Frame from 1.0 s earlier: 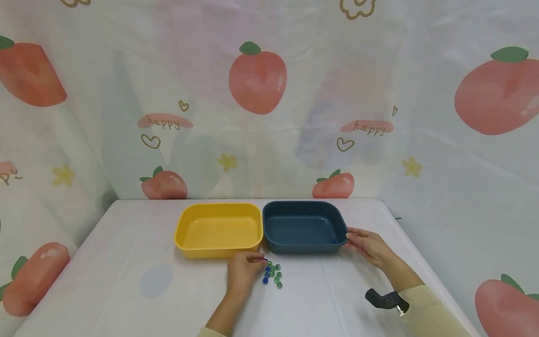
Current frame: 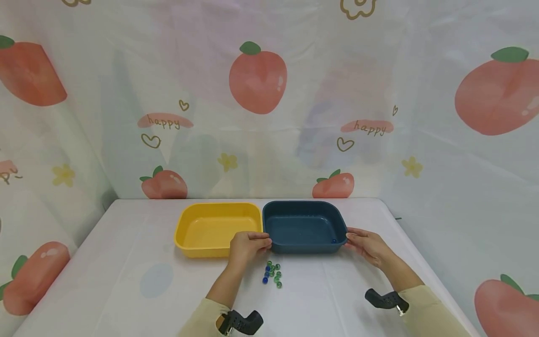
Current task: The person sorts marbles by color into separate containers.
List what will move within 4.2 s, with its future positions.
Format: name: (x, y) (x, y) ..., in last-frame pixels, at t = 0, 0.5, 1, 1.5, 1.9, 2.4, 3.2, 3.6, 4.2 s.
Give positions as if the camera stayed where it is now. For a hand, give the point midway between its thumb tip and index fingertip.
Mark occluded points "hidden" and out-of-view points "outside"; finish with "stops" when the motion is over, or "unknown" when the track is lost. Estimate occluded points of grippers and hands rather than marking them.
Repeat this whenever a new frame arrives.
blue marble: (270, 242) (272, 237) (305, 227) stops
blue marble: (264, 280) (264, 280) (264, 280) (264, 280) (264, 280) (266, 279) (265, 276) (263, 270) (264, 257)
left hand: (279, 238) (280, 231) (280, 231) (278, 243) (272, 262) (275, 276) (275, 276) (272, 268) (272, 254)

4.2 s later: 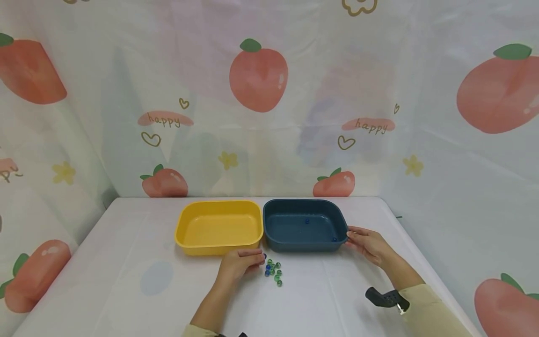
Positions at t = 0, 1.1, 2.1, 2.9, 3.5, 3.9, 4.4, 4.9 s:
blue marble: (264, 256) (271, 235) (286, 231) hidden hidden hidden hidden hidden
left hand: (273, 253) (279, 229) (281, 231) (276, 254) (278, 268) (278, 270) (278, 272) (275, 266)

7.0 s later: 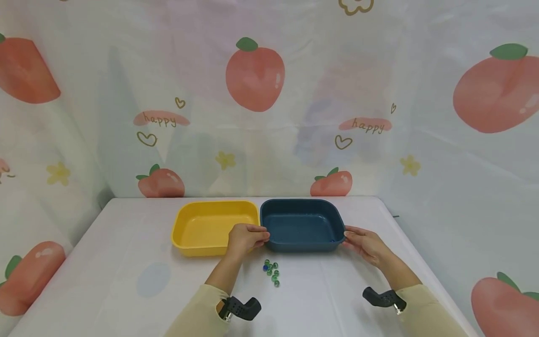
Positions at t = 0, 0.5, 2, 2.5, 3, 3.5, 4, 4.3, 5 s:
blue marble: (269, 236) (307, 231) hidden hidden hidden hidden hidden hidden hidden
blue marble: (265, 268) (265, 268) (265, 265) (264, 263) (269, 254) (270, 243) (270, 234) (272, 234) hidden
left hand: (277, 231) (276, 240) (276, 265) (274, 264) (277, 253) (279, 239) (278, 230) (278, 230) (270, 226)

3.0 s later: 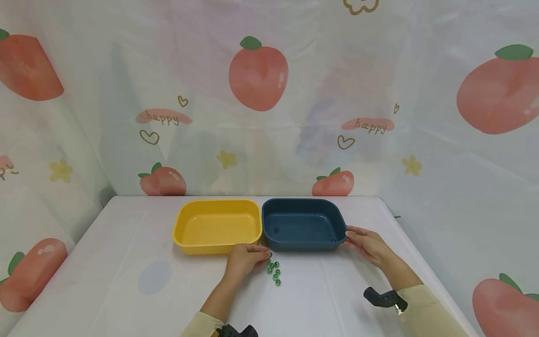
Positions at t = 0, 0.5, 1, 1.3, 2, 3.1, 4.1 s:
blue marble: (270, 254) (272, 243) (272, 233) (274, 233) hidden hidden hidden
left hand: (278, 252) (281, 239) (280, 229) (280, 230) (272, 226) (216, 219) (180, 227)

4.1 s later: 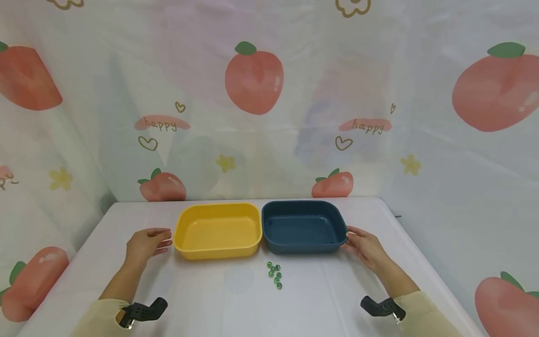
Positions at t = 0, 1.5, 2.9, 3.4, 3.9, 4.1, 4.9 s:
right hand: (356, 230) (356, 241) (294, 259) (288, 260) stops

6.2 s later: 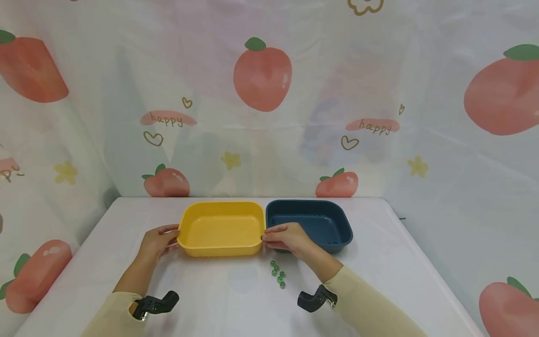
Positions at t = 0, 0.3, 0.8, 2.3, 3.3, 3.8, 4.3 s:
green marble: (263, 239) (257, 236) (256, 235) (221, 241) stops
right hand: (273, 233) (268, 231) (267, 231) (297, 262) (292, 270) stops

